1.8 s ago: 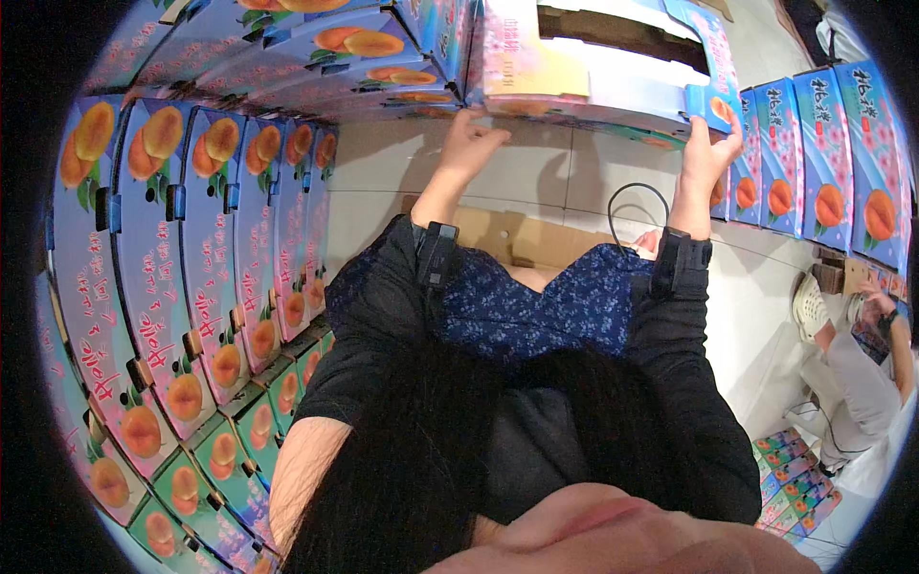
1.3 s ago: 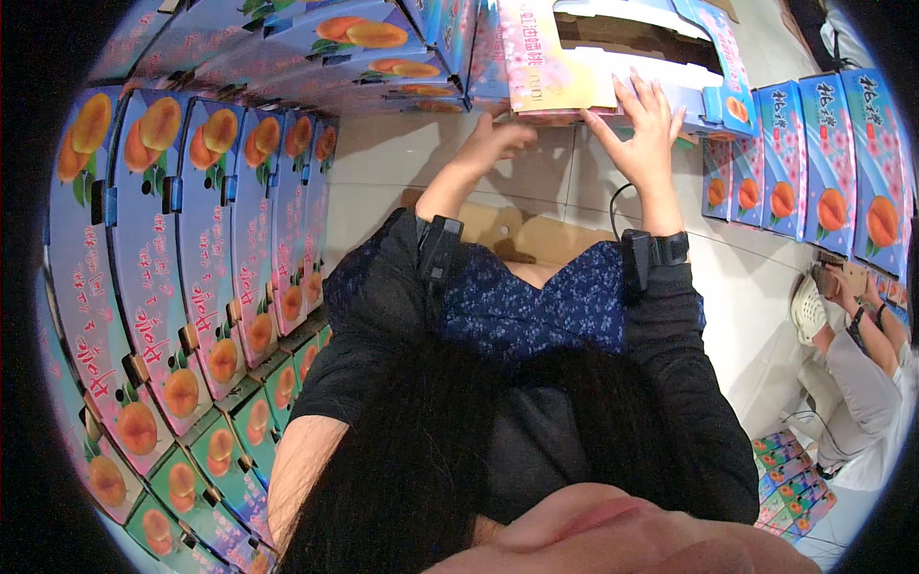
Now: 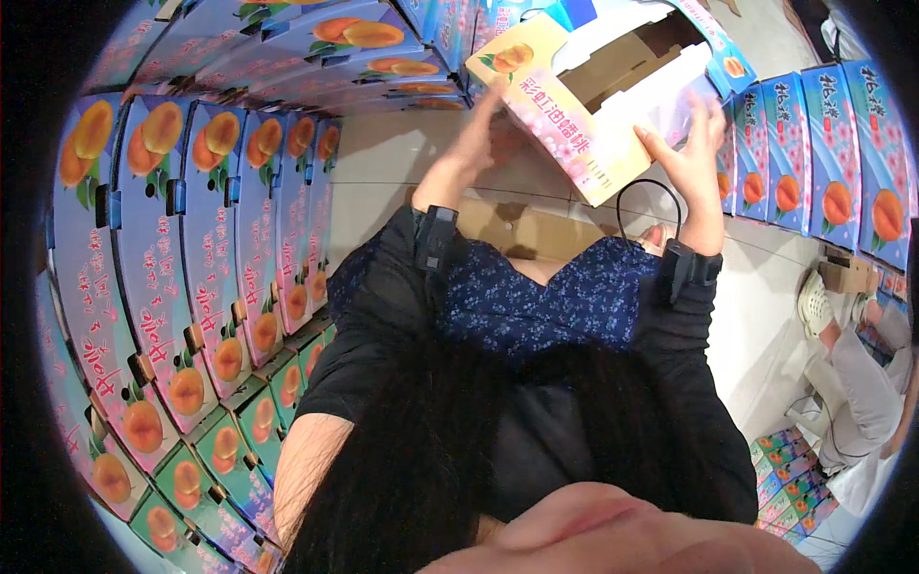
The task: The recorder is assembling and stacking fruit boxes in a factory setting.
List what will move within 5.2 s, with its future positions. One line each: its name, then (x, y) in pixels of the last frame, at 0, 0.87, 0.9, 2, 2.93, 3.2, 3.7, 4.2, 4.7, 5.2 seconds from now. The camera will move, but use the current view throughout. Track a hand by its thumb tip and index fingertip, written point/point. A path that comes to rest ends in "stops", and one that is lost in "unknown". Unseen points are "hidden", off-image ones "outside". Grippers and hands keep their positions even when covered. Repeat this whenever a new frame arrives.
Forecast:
colorful peach-print cardboard box: (615, 83) (636, 84) (639, 84) (679, 99) (633, 70) (584, 118) (753, 72) (868, 227) (811, 279) (785, 313)
left hand: (496, 84)/(521, 108) (514, 104)/(522, 112) (519, 108)/(528, 116) (596, 235)/(606, 167) (665, 413)/(682, 370) (675, 420)/(684, 383) (745, 399)/(757, 353) (695, 265)/(702, 194) (690, 349)/(698, 287) (666, 386)/(672, 328)
right hand: (639, 137)/(664, 105) (702, 122)/(696, 112) (711, 124)/(705, 112) (770, 240)/(807, 191) (640, 416)/(653, 330) (672, 421)/(657, 342) (772, 362)/(775, 319) (836, 426)/(849, 388) (804, 424)/(809, 381) (759, 403)/(764, 362)

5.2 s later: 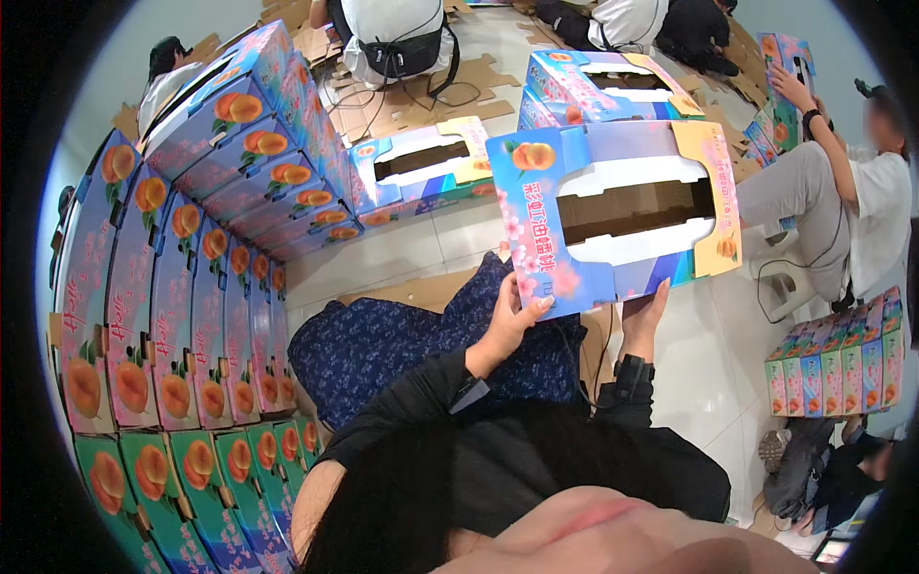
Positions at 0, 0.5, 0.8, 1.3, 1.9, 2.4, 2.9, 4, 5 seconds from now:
colorful peach-print cardboard box: (625, 212) (694, 97) (643, 67) (624, 64) stops
colorful peach-print cardboard box: (422, 169) (422, 169) (422, 169) (422, 169) (422, 169) (422, 169) (423, 172) (433, 194) (433, 194)
left hand: (547, 302)/(533, 274) (590, 267)/(574, 203) (532, 278)/(529, 264) (503, 284)/(502, 287) (504, 293)/(501, 289) (418, 279)/(408, 276) (420, 263)/(413, 254) (348, 231)/(350, 233) (394, 251)/(393, 246)
right hand: (666, 277)/(650, 258) (721, 161)/(703, 145) (679, 75)/(670, 81) (662, 65)/(657, 77) (671, 91)/(707, 103) (416, 227)/(420, 189) (425, 218)/(436, 176) (219, 133)/(191, 99) (539, 286)/(561, 301)

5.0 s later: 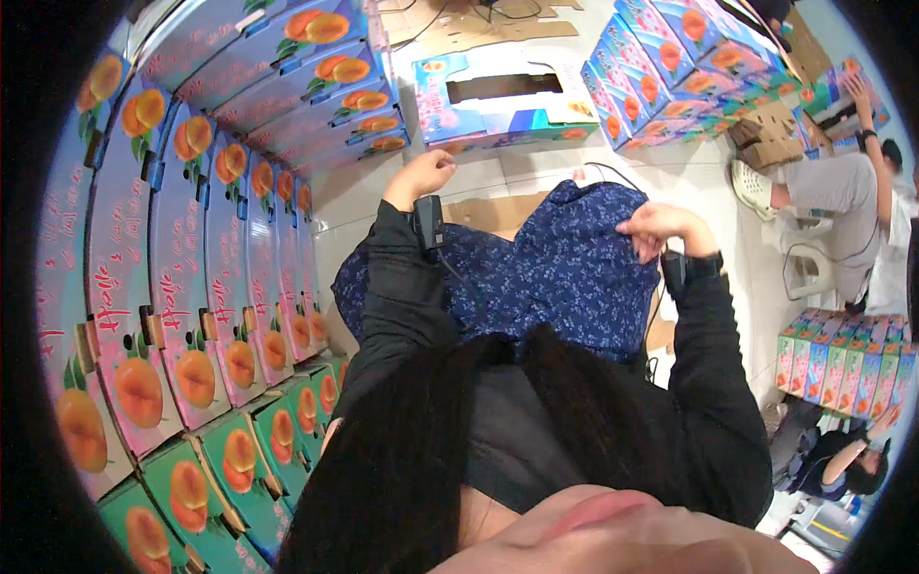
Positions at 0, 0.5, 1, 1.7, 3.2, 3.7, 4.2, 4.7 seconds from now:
left hand: (453, 166)/(449, 160) (440, 191)/(434, 192) (440, 191)/(435, 191) (439, 195)/(433, 195) (452, 197)/(442, 198) (455, 201)/(449, 202) (448, 202)/(438, 203) (448, 204)/(438, 205)
right hand: (623, 226)/(642, 245) (673, 177)/(689, 177) (691, 329)/(696, 333) (651, 384)/(654, 391) (647, 417)/(647, 414) (652, 424)/(647, 424) (674, 383)/(670, 397) (713, 263)/(702, 260)

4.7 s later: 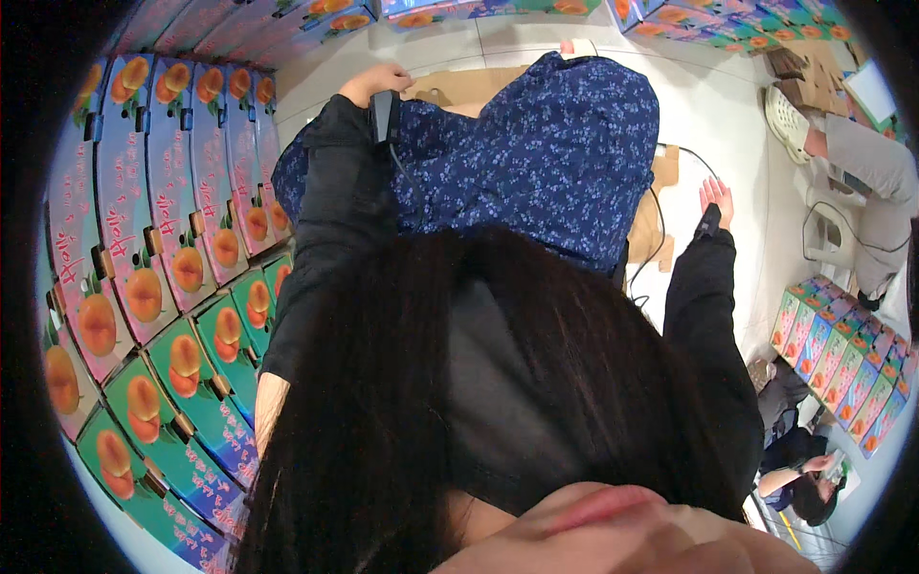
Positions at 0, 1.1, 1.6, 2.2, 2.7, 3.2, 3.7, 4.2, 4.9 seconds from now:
colorful peach-print cardboard box: (488, 7) (488, 7) outside outside outside outside outside stops
left hand: (416, 81)/(408, 83) (426, 72)/(424, 71) (429, 40)/(412, 10) (414, 35)/(392, 11) (416, 33)/(396, 12) (426, 36)/(401, 11) unknown
right hand: (728, 185)/(716, 179) (532, 5)/outside (520, 34)/outside (486, 32)/outside (477, 34)/outside (479, 36)/outside (480, 30)/outside (484, 29)/outside (498, 15)/outside

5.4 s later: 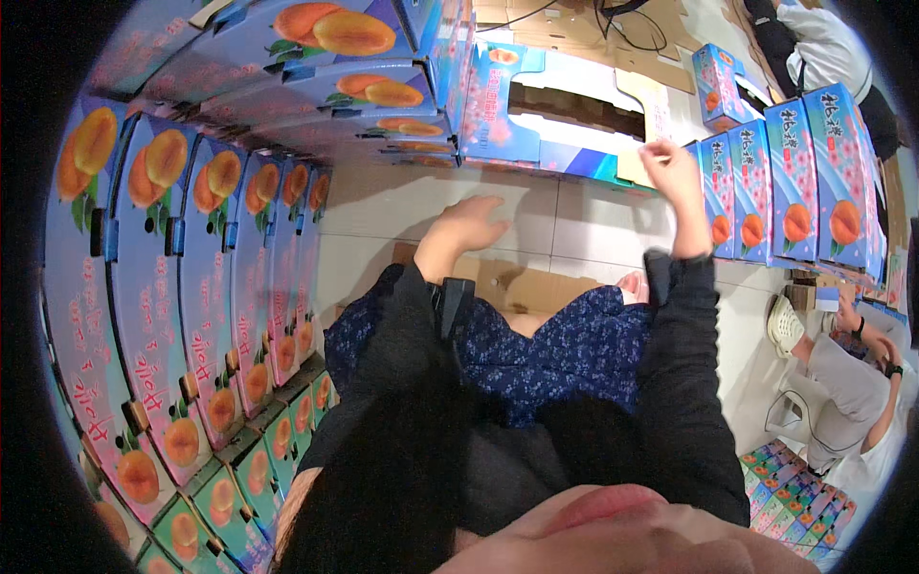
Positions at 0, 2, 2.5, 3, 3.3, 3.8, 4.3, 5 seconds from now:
colorful peach-print cardboard box: (728, 86) (734, 74) (745, 32) (715, 19) (634, 81) (621, 96) (614, 99) (611, 97)
left hand: (503, 225)/(495, 201) (511, 289)/(510, 252) (510, 295)/(509, 251) (525, 302)/(522, 264) (522, 271)/(514, 240) (516, 253)/(506, 226) (520, 241)/(508, 213) (516, 240)/(502, 208)
right hand: (642, 152)/(649, 150) (726, 79)/(743, 78) (727, 35)/(758, 50) (703, 43)/(734, 52) (599, 119)/(634, 96) (639, 156)/(650, 106) (613, 179)/(631, 118) (637, 168)/(618, 97)

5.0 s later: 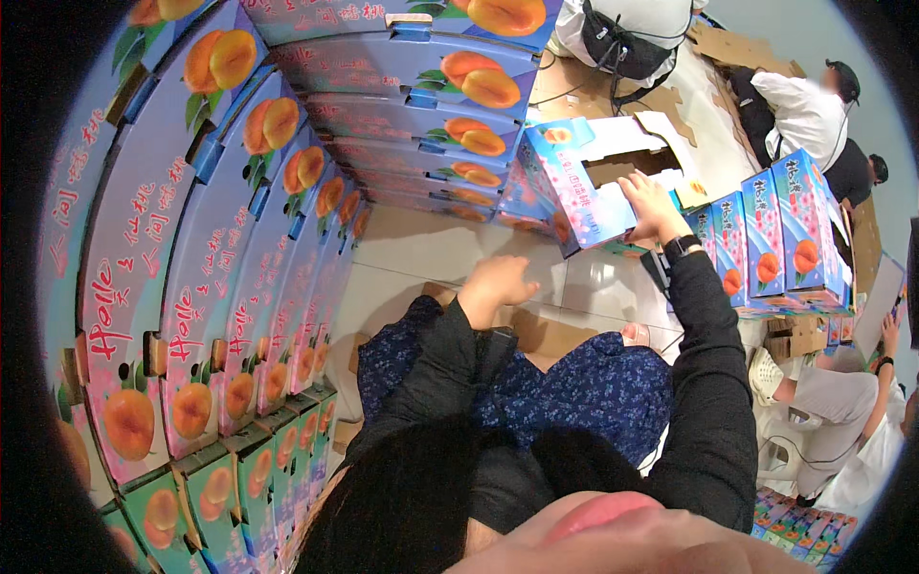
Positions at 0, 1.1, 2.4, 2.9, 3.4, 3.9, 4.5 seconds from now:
colorful peach-print cardboard box: (617, 175) (600, 161) (596, 169) stops
left hand: (535, 288)/(522, 263) (537, 289)/(523, 267) (514, 254)/(501, 235) (515, 237)/(487, 218) stops
right hand: (632, 236)/(621, 176) (577, 217)/(582, 159) (657, 258)/(680, 252) (653, 245)/(668, 236) (658, 249)/(667, 234) (664, 247)/(676, 242) (670, 244)/(685, 233)

